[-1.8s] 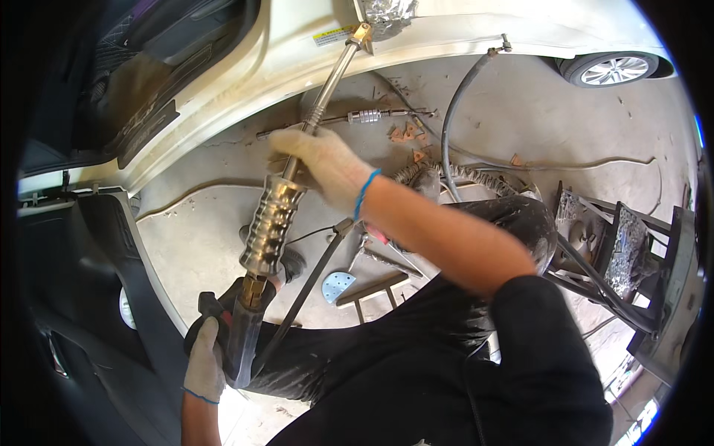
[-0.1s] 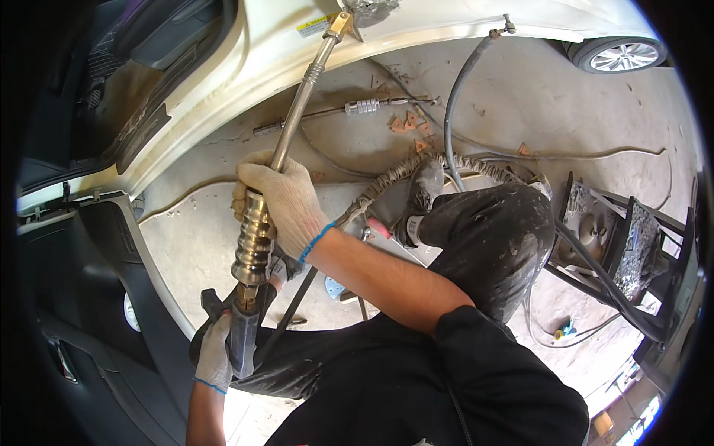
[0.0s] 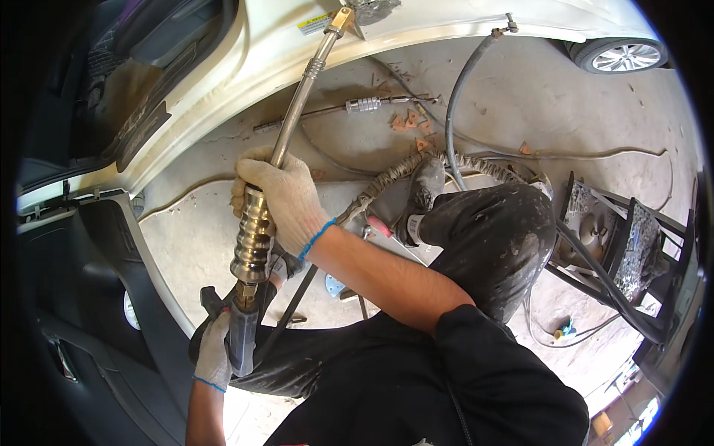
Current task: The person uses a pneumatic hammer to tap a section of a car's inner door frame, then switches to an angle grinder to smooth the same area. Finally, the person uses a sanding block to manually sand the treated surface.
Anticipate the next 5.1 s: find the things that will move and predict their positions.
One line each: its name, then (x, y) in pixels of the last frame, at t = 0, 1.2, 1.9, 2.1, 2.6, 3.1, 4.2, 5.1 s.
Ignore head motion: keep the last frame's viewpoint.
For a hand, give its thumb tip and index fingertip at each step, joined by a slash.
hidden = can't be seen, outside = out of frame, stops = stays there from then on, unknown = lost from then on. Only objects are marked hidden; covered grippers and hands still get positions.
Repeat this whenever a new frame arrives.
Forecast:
right hand: (241, 163)/(242, 163) (244, 159)/(239, 161) (236, 174)/(234, 178) (247, 172)/(245, 175) (244, 166)/(239, 169) (245, 161)/(241, 166) (250, 172)/(246, 176) (247, 166)/(245, 168)

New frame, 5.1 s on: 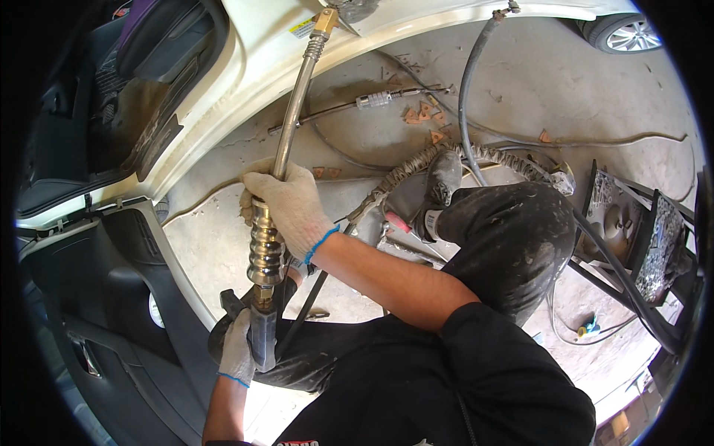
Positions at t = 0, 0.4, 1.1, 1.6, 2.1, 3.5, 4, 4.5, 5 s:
steel slide hammer dent puller with brass tip: (276, 185) (276, 185) (278, 177) (289, 165) (311, 156) (312, 155) (308, 154) (303, 141) (304, 143)
left hand: (240, 310)/(254, 314) (242, 309)/(255, 314) (238, 278)/(250, 289) (228, 259)/(231, 264) (226, 258)/(225, 259) (229, 253)/(226, 255) (221, 266)/(219, 268) stops
right hand: (248, 176)/(246, 177) (247, 173)/(247, 176) (250, 166)/(250, 168) (244, 147)/(242, 152) (315, 40)/(301, 44) (313, 36)/(304, 41) (313, 31)/(304, 42) (325, 31)/(304, 33) (321, 28)/(302, 33)

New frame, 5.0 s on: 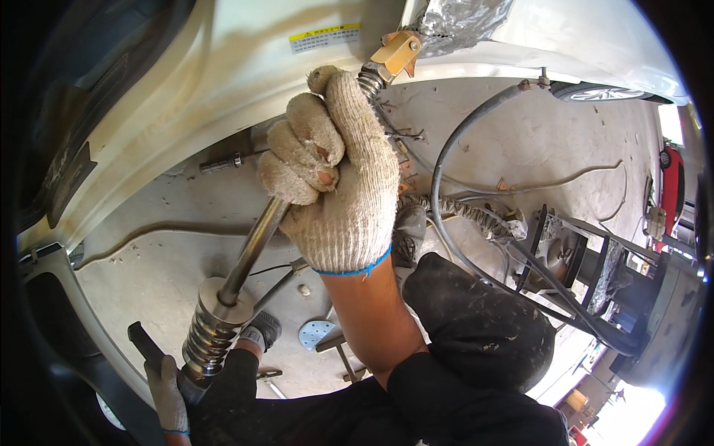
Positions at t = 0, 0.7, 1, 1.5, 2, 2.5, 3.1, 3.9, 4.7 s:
steel slide hammer dent puller with brass tip: (263, 232) (264, 233) (253, 239) (266, 209) (240, 225) (260, 218) (256, 207) (254, 224) (243, 222)
left hand: (163, 359)/(160, 355) (164, 359)/(161, 355) (161, 362)/(157, 357) (163, 356)/(162, 352) (160, 353)/(161, 349) (162, 351)/(158, 346) (164, 349)/(162, 345) (173, 345)/(180, 345) (173, 345)/(183, 348)
right hand: (357, 75)/(320, 74) (352, 75)/(324, 85) (326, 90)/(296, 103) (231, 167)/(236, 163) (161, 307)/(158, 304) (179, 278)/(172, 279) (176, 265)/(171, 262) (354, 94)/(300, 83) (350, 79)/(287, 101)

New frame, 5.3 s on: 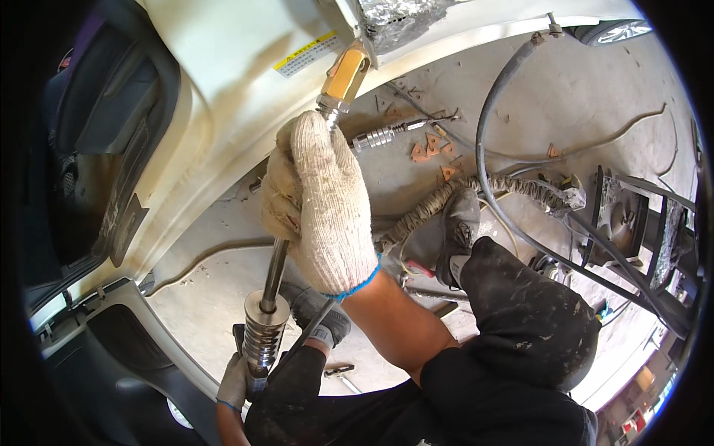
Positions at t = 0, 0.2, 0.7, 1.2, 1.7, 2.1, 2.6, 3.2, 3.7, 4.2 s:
steel slide hammer dent puller with brass tip: (281, 245) (280, 244) (280, 241) (282, 243) (289, 235) (290, 234) (291, 235) (306, 242) (299, 233) (298, 231)

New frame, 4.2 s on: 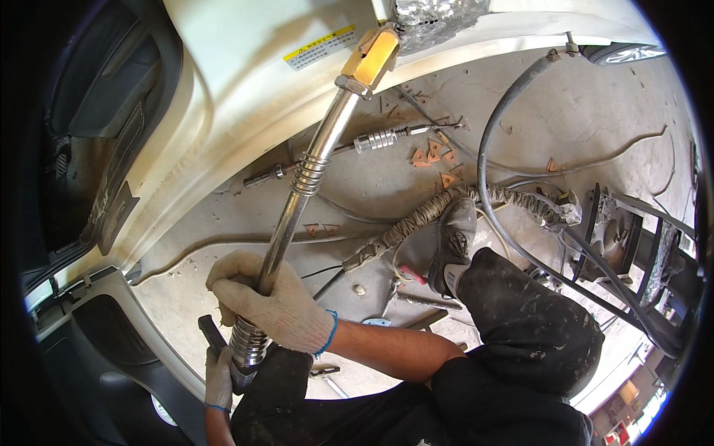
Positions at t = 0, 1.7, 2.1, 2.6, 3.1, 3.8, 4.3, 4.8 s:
steel slide hammer dent puller with brass tip: (288, 221) (295, 225) (297, 225) (292, 226) (300, 227) (298, 225) (299, 230) (334, 237)
right hand: (218, 288)/(213, 288) (225, 282)/(218, 287) (265, 174)/(257, 190) (221, 283)/(217, 283) (227, 286)/(224, 287) (233, 277)/(224, 280) (247, 264)/(239, 269) (263, 266)/(256, 271)

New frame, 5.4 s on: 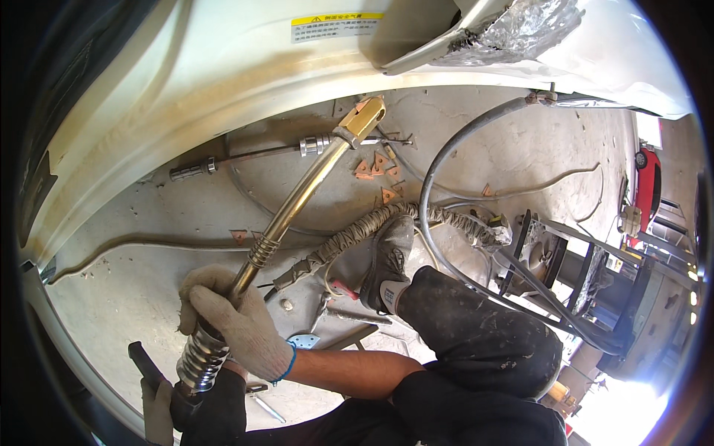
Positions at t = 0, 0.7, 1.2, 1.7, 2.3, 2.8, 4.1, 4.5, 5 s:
steel slide hammer dent puller with brass tip: (267, 248) (288, 290) (245, 243) (234, 222) (234, 229) (228, 225) (197, 227) (201, 220) (197, 216)
left hand: (164, 383)/(163, 378) (162, 388)/(160, 383) (162, 375)/(163, 373) (158, 373)/(162, 373) (156, 371)/(162, 374) (156, 371)/(160, 371) (151, 375)/(158, 372) (151, 375)/(157, 372) (145, 372)/(150, 368)
right hand: (196, 293)/(184, 294) (219, 344)/(180, 289) (391, 67)/(351, 71) (420, 35)/(386, 66) (424, 39)/(393, 85) (424, 33)/(390, 70) (391, 27)/(343, 45) (413, 26)/(372, 38) (417, 27)/(377, 31)

